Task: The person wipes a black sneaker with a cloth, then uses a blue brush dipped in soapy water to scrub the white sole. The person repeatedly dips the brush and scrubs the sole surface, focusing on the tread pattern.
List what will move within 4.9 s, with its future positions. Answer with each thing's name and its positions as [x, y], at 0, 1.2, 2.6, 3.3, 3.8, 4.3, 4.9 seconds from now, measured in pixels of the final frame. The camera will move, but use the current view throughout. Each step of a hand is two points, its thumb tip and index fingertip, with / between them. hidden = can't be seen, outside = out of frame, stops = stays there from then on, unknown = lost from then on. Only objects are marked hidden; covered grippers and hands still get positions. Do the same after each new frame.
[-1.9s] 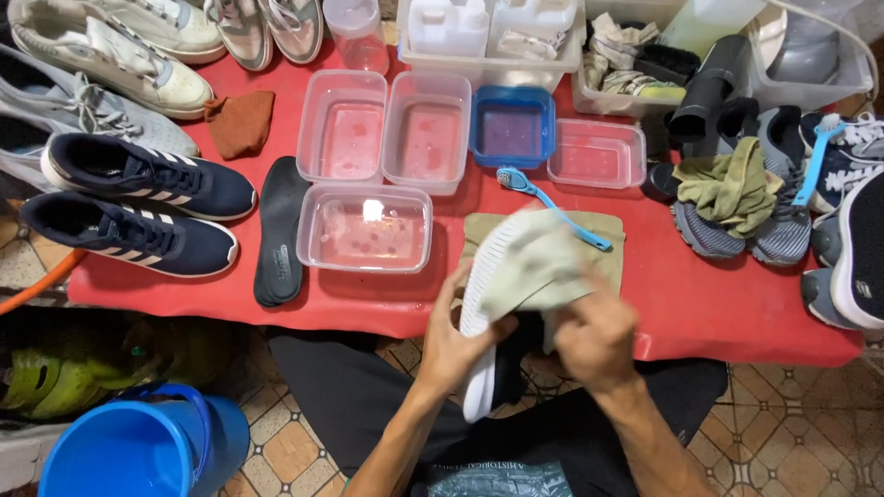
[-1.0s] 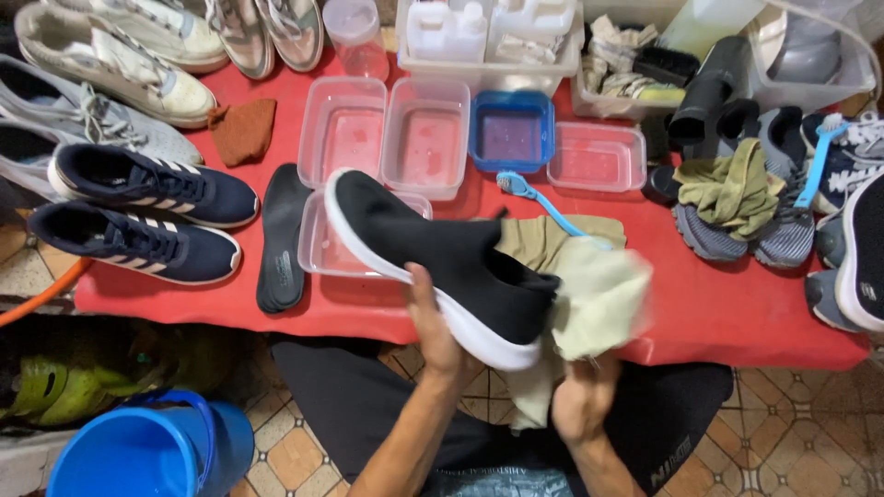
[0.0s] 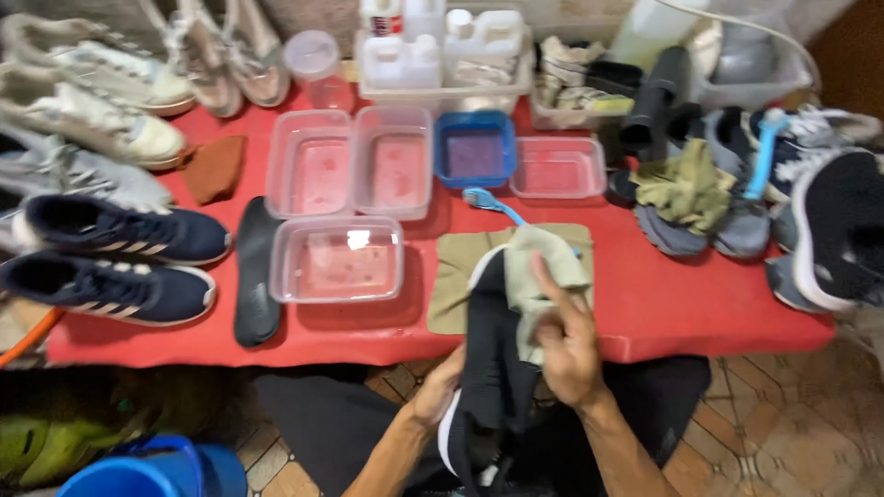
black slip-on sneaker with white sole: [490, 359] [466, 359] [479, 272] [497, 267] [494, 274] [485, 268] [508, 244]
pale green wiping cloth: [544, 283] [721, 91] stops
left hand: [480, 353]/[502, 337] [440, 346]/[499, 343] [484, 296]/[458, 269] [435, 299]/[397, 254] [406, 298]/[401, 240] [403, 272]/[387, 226] [453, 299]/[439, 245]
right hand: [564, 323]/[552, 292] [730, 82]/[741, 65] [552, 267]/[544, 237] [575, 266]/[561, 268] [577, 270]/[526, 301] [567, 278]/[516, 302] [511, 332]/[566, 295]

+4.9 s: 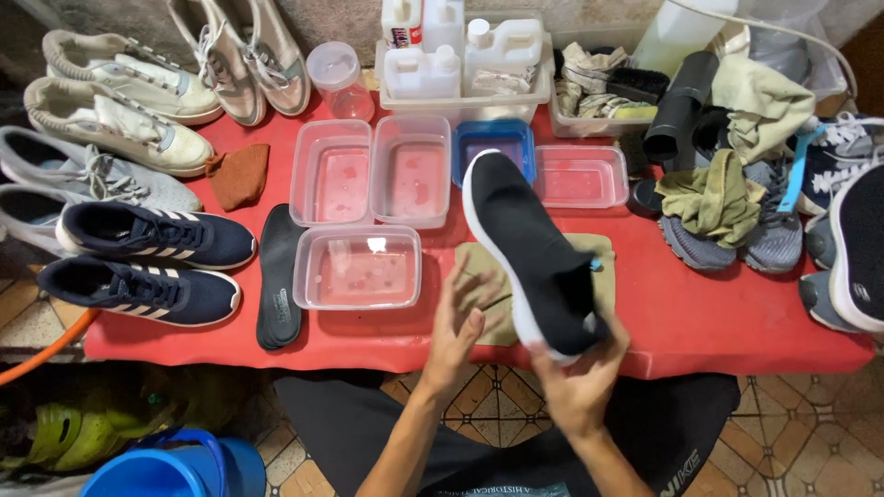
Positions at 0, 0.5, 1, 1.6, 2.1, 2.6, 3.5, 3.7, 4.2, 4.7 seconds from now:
black slip-on sneaker with white sole: [535, 255] [523, 298] [549, 302] [521, 310] [493, 324] [459, 331] [352, 277] [354, 288] [381, 295] [586, 321]
black slip-on sneaker with white sole: [859, 248] [859, 248] [859, 248] [859, 248] [859, 248] [859, 248] [667, 244] [550, 266] [526, 281] [526, 281]
left hand: [476, 311]/[464, 253] [493, 352]/[492, 315] [477, 372]/[459, 298] [435, 377]/[420, 354] [449, 365]/[429, 356] [439, 369]/[415, 360] [355, 332]/[327, 336] [350, 340]/[326, 345] [374, 345]/[350, 347] [563, 360]/[571, 323]
right hand: [534, 345]/[593, 310] [551, 361]/[552, 303] [566, 337]/[531, 305] [502, 370]/[518, 308] [549, 358]/[546, 290] [637, 302]/[658, 276] [737, 297]/[757, 278] [626, 301]/[641, 286] [570, 334]/[586, 287] [715, 350]/[711, 311]

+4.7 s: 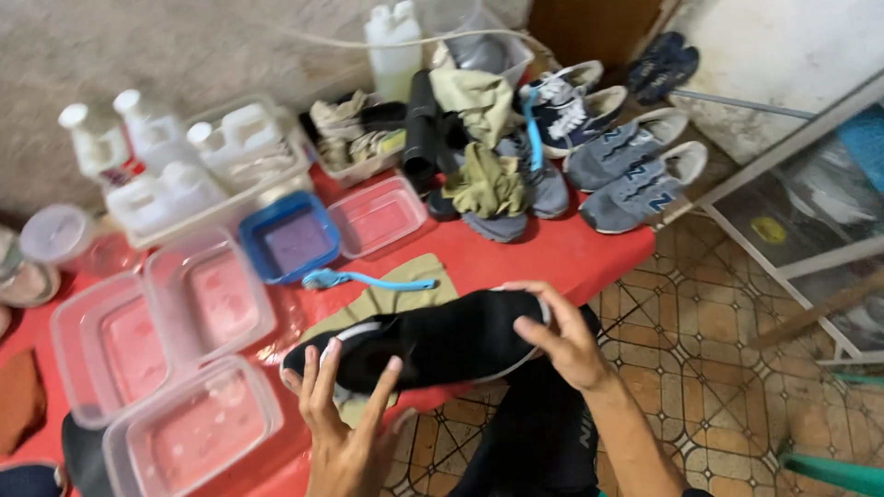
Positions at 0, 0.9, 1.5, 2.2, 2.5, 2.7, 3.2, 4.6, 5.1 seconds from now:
black slip-on sneaker with white sole: [442, 340] [608, 172] stops
black slip-on sneaker with white sole: [315, 356] [315, 356] [355, 363] [382, 350] stops
flat khaki cloth mat: [394, 297] [394, 297] [394, 297] [388, 313] [382, 309] [378, 308] [407, 296] [325, 421] [325, 421]
blue long-handled brush: [370, 283] [370, 283] [370, 283] [370, 283] [370, 283] [370, 283] [365, 252] [199, 428] [202, 422]
left hand: [408, 410]/[390, 377] [374, 434]/[350, 395] [381, 386]/[334, 342] [355, 415]/[350, 408] [339, 412]/[338, 401] [322, 353]/[323, 347] [337, 295]/[344, 292] outside outside/[75, 489]
right hand: [520, 321]/[507, 287] [655, 210]/[692, 199] [419, 375]/[414, 307] [477, 330]/[473, 323] [478, 318]/[480, 313] [431, 293]/[431, 283] [410, 263]/[404, 258] [241, 401]/[236, 395] [253, 393]/[253, 383]

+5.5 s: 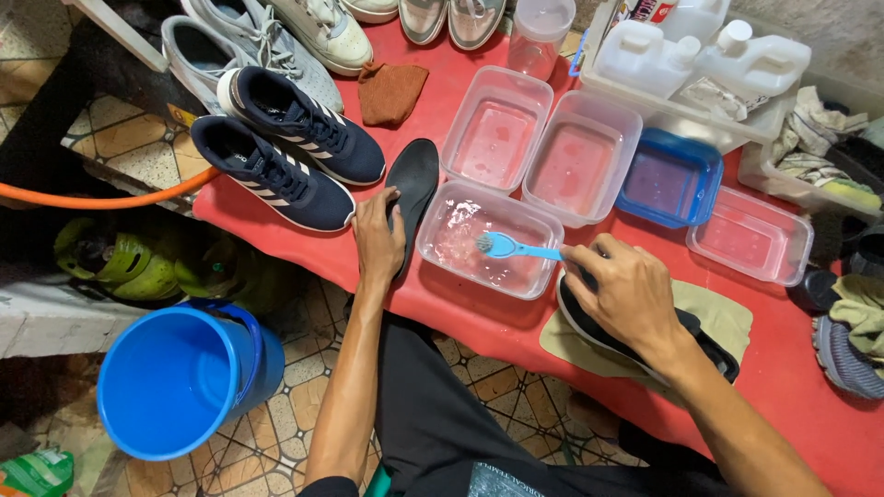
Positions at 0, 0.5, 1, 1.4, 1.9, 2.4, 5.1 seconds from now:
blue long-handled brush: [525, 250] [527, 174] [502, 152] [501, 150] [532, 108] [544, 145] outside
right hand: [566, 264]/[567, 259] [566, 195]/[566, 187] [535, 160]/[532, 161] [532, 164]/[529, 165] [563, 140]/[563, 133] [563, 164]/[562, 154] outside

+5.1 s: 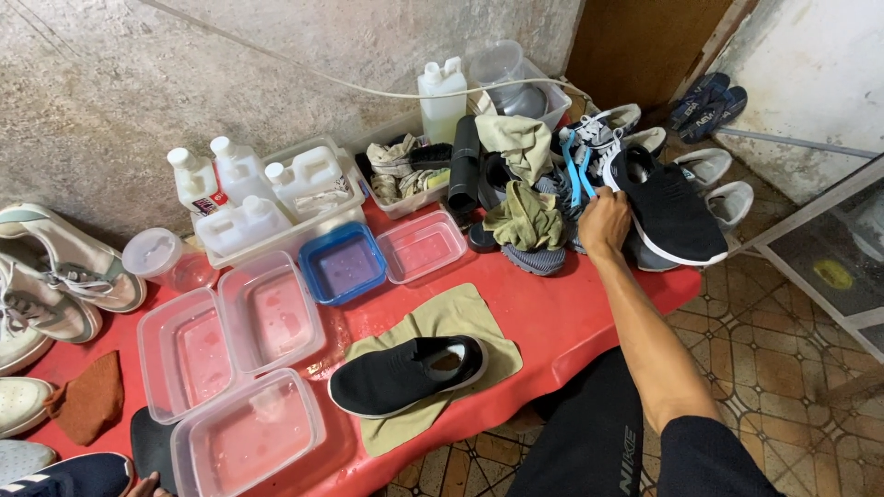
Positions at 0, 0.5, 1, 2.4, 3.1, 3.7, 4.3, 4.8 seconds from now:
black slip-on sneaker with white sole: [407, 376] [407, 376] [407, 376] [407, 376] [407, 376] [430, 358] [460, 385] [530, 332]
flat khaki cloth mat: [435, 331] [435, 331] [435, 331] [435, 331] [435, 331] [435, 331] [435, 331] [439, 357]
blue long-handled brush: [584, 173] [591, 176] [589, 198] stops
blue long-handled brush: [569, 166] [569, 166] [574, 163] [408, 396] [507, 385] [535, 397] [544, 490] [557, 472]
right hand: [595, 200]/[595, 196] [597, 207]/[603, 199] [577, 192]/[588, 186] [454, 465]/[456, 450] [512, 372]/[501, 387] [509, 384]/[508, 388] [534, 369]/[475, 390] [577, 365]/[529, 370]

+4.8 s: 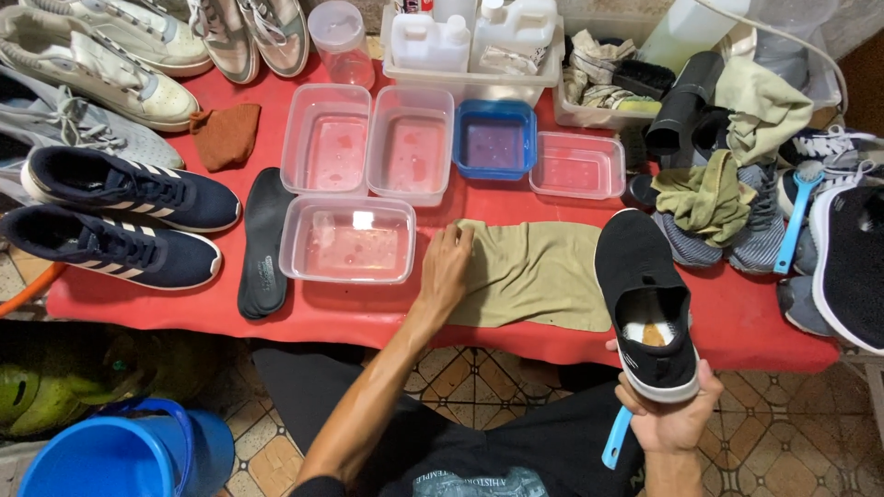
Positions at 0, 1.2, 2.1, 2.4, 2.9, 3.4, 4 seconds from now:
black slip-on sneaker with white sole: [645, 304] [700, 308] [721, 329] [738, 322] [714, 310] [692, 312] [563, 269]
flat khaki cloth mat: [528, 276] [521, 273] [516, 274] [519, 274] [528, 275] [519, 277] [483, 254]
blue long-handled brush: [619, 432] [649, 423] [675, 437] [685, 430] [680, 421] [668, 424] [559, 360]
left hand: [439, 260]/[467, 231] [430, 324]/[465, 315] [588, 316]/[594, 321] [592, 326]/[602, 327] [501, 240]/[510, 245] [446, 229]/[450, 219] [546, 312]/[504, 246]
right hand: [702, 359]/[639, 336] [754, 377]/[681, 339] [773, 404]/[724, 366] [792, 402]/[737, 354] [767, 387]/[730, 344] [751, 387]/[716, 334] [548, 349]/[568, 320]

